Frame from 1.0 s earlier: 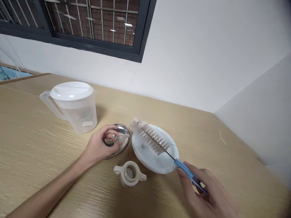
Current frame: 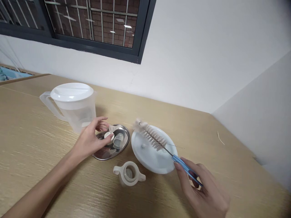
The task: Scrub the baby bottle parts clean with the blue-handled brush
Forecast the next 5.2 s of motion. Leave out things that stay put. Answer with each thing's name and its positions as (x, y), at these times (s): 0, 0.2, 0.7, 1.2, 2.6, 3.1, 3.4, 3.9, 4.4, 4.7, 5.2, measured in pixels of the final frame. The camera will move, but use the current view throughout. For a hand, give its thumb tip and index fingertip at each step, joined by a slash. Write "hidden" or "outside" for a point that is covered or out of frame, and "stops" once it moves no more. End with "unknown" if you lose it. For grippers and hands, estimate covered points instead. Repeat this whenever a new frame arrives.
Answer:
blue-handled bottle brush: (167, 151) (168, 150) (169, 150) (179, 146) (179, 164) stops
thin wire straw brush: (169, 144) (169, 144) (169, 144) (169, 144) (173, 146) (176, 147) (213, 146) (246, 144) (245, 152) (245, 155) (166, 118)
clear straw with disc and white weight: (147, 146) (147, 146) (147, 146) (147, 146) (147, 146) (147, 146) (147, 146) (157, 147) (162, 137) (138, 135) (110, 140)
clear silicone nipple: (111, 130) (102, 152) stops
left hand: (111, 134)/(107, 119) (105, 144)/(110, 129) (109, 139)/(114, 131) (110, 129)/(109, 137) (112, 129)/(102, 142) (130, 128)/(121, 138) (164, 146)/(157, 140) (166, 155)/(163, 145) (163, 135)/(156, 130) (141, 134)/(138, 124) (116, 143)/(114, 131)
right hand: (179, 163)/(181, 160) (178, 163)/(181, 160) (179, 163)/(183, 160) (187, 159)/(192, 157) (195, 153)/(189, 153) (191, 149)/(186, 151) (227, 150)/(215, 151) (257, 158)/(238, 157) (256, 158)/(238, 159) (260, 157)/(238, 154) (232, 76)/(208, 99)

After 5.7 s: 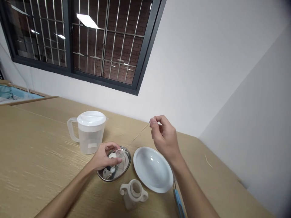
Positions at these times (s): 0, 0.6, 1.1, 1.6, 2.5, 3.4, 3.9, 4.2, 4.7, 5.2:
thin wire straw brush: (137, 136) (131, 135) (121, 135) (120, 139) hidden hidden (126, 146) (124, 146) (127, 142) (145, 139)
left hand: (122, 160)/(120, 152) (122, 159)/(121, 151) (122, 154)/(119, 148) (120, 152)/(118, 147) unknown
right hand: (151, 119)/(152, 127) (138, 120)/(140, 126) (124, 123)/(124, 127) (123, 130)/(122, 135) unknown

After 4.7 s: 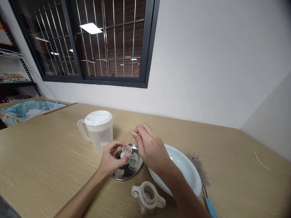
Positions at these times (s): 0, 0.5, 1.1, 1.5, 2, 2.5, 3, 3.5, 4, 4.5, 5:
thin wire straw brush: (131, 140) (150, 135) (145, 134) (146, 135) (136, 138) (131, 142) (132, 140) (138, 138) (136, 139) (141, 138) (138, 139)
right hand: (136, 133)/(134, 138) (165, 122)/(162, 127) (161, 122)/(160, 128) (161, 122)/(160, 128) (142, 128)/(141, 134) (134, 134)/(132, 139) (136, 133)/(135, 138) (146, 129)/(145, 134) (147, 127)/(148, 131) (154, 124)/(157, 126) (148, 127)/(149, 131)

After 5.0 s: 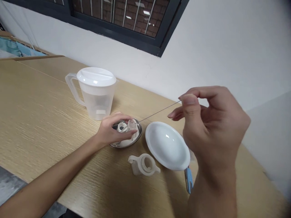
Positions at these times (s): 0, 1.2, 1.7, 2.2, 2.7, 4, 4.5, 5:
thin wire straw brush: (158, 112) (152, 112) (164, 111) (161, 112) (160, 112) (177, 112) (169, 113) (142, 113)
clear straw with disc and white weight: (132, 126) (129, 125) (129, 126) (132, 126) (135, 129) (134, 132) (135, 129) (132, 126)
right hand: (184, 97)/(183, 103) (162, 102)/(158, 110) (185, 97)/(180, 107) (179, 96)/(174, 105) (177, 95)/(170, 104) (211, 89)/(203, 102) (191, 95)/(186, 106) (146, 104)/(142, 112)

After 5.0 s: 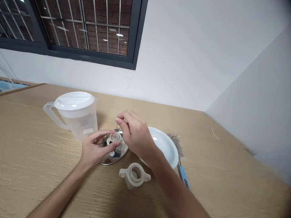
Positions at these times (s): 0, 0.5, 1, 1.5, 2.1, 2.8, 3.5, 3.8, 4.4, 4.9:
thin wire straw brush: (117, 127) (114, 129) (125, 121) (127, 119) (140, 120) (140, 121) (137, 123) (136, 123) (159, 136) (184, 162)
clear straw with disc and white weight: (115, 140) (113, 138) (113, 138) (112, 138) (109, 138) (104, 146) (107, 140) stops
left hand: (118, 141)/(114, 132) (115, 139)/(112, 131) (114, 140)/(113, 132) (111, 141)/(111, 132) (112, 135)/(109, 133) (112, 132)/(110, 129) (104, 128)/(104, 139) (104, 128)/(107, 130) (102, 129)/(97, 142) (107, 132)/(108, 135)
right hand: (119, 119)/(117, 125) (116, 122)/(115, 127) (134, 112)/(132, 118) (145, 106)/(144, 113) (158, 101)/(157, 108) (153, 105)/(151, 110) (148, 109)/(146, 114) (144, 110)/(142, 114) (185, 131)/(179, 133) (212, 164)/(204, 164)

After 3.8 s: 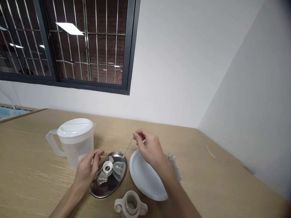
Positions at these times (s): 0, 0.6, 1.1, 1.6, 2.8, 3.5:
blue-handled bottle brush: (176, 170) (176, 170) (176, 170) (176, 170) (208, 189) (155, 161)
thin wire straw brush: (128, 147) (143, 168) (176, 192) (156, 183) (152, 177) (152, 177)
baby bottle with two handles: (131, 205) (131, 205) (131, 205) (131, 205) (131, 200) (110, 161)
left hand: (100, 152)/(103, 154) (99, 153)/(92, 168) (103, 156)/(104, 160) (107, 161)/(104, 172) outside/(130, 181) (109, 164)/(109, 153)
right hand: (135, 133)/(134, 138) (164, 153)/(163, 154) (200, 185)/(198, 186) (178, 181)/(183, 194) (216, 200)/(223, 205) (170, 167)/(171, 166)

